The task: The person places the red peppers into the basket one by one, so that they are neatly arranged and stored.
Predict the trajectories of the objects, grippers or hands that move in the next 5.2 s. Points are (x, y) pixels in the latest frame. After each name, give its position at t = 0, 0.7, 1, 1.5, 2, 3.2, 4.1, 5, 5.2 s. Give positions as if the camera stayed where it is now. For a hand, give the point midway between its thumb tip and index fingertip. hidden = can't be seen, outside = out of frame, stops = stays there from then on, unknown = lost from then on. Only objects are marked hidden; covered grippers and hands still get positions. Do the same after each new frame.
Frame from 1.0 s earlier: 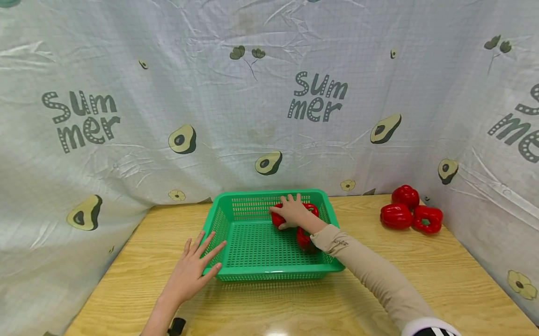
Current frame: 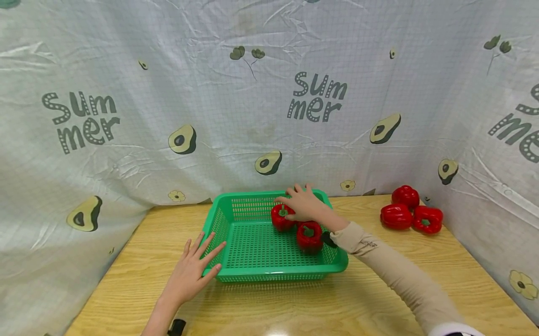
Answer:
red bell pepper: (396, 217) (396, 217) (396, 217) (396, 217) (396, 217) (395, 217) (392, 217) (375, 211) (370, 208)
right hand: (276, 210) (300, 215) (321, 216) (355, 218) (374, 218) (389, 217) (384, 218) (371, 211) (365, 209)

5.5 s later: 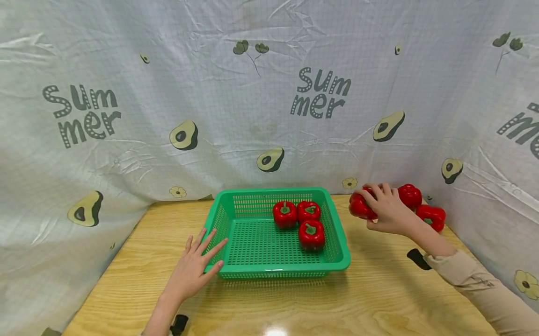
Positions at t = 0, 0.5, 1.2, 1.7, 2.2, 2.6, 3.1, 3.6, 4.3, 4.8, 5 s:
red bell pepper: (365, 204) (347, 205) (313, 214) (297, 222) (288, 227) (287, 228) (286, 229) (285, 231) stops
right hand: (358, 206) (337, 206) (305, 216) (288, 222) (278, 227) (277, 229) (277, 229) (277, 233) (277, 237) (275, 233) (276, 229)

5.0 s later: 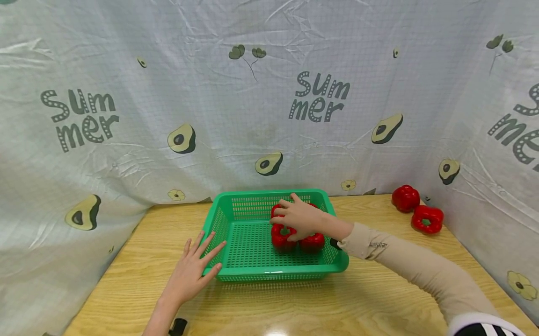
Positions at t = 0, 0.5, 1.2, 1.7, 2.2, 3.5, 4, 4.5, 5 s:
red bell pepper: (427, 219) (427, 219) (427, 219) (427, 219) (427, 219) (427, 220) (426, 219) (414, 215) (404, 211)
right hand: (276, 231) (292, 231) (337, 229) (366, 221) (393, 221) (415, 222) (414, 221) (401, 217) (391, 214)

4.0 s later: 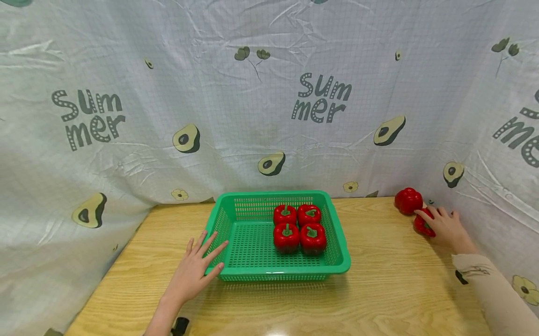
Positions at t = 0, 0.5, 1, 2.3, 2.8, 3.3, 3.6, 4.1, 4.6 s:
red bell pepper: (428, 222) (416, 217) (406, 214) (341, 196) (312, 196) (287, 196) (274, 199) (267, 204) (263, 208)
right hand: (416, 224) (403, 220) (393, 216) (334, 198) (306, 196) (281, 196) (267, 198) (258, 202) (254, 206)

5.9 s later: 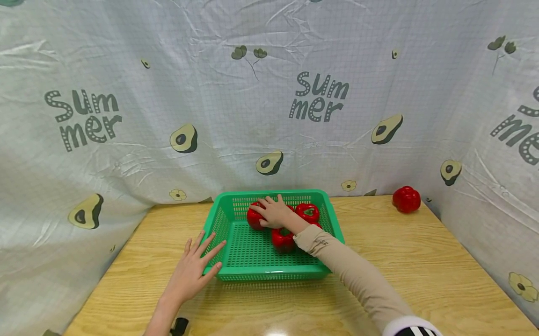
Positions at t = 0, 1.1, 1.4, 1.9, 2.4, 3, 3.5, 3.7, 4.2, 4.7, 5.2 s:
right hand: (251, 212) (252, 211) (257, 210) (273, 211) (311, 208) (356, 202) (382, 198) (389, 196) (399, 197) stops

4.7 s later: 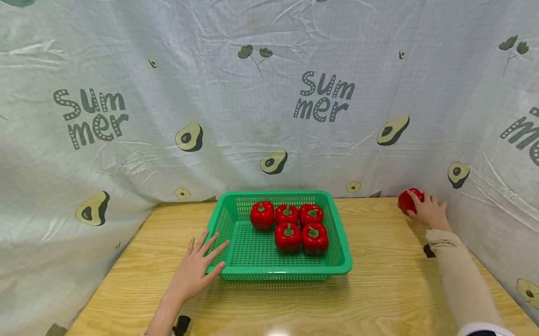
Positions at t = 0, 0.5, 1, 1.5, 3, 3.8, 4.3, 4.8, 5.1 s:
red bell pepper: (411, 202) (414, 204) (413, 208) (417, 211) (374, 199) (330, 203) (300, 204) (272, 216) (262, 224)
right hand: (405, 202) (405, 200) (409, 208) (404, 209) (364, 203) (329, 209) (299, 210) (262, 217) (252, 224)

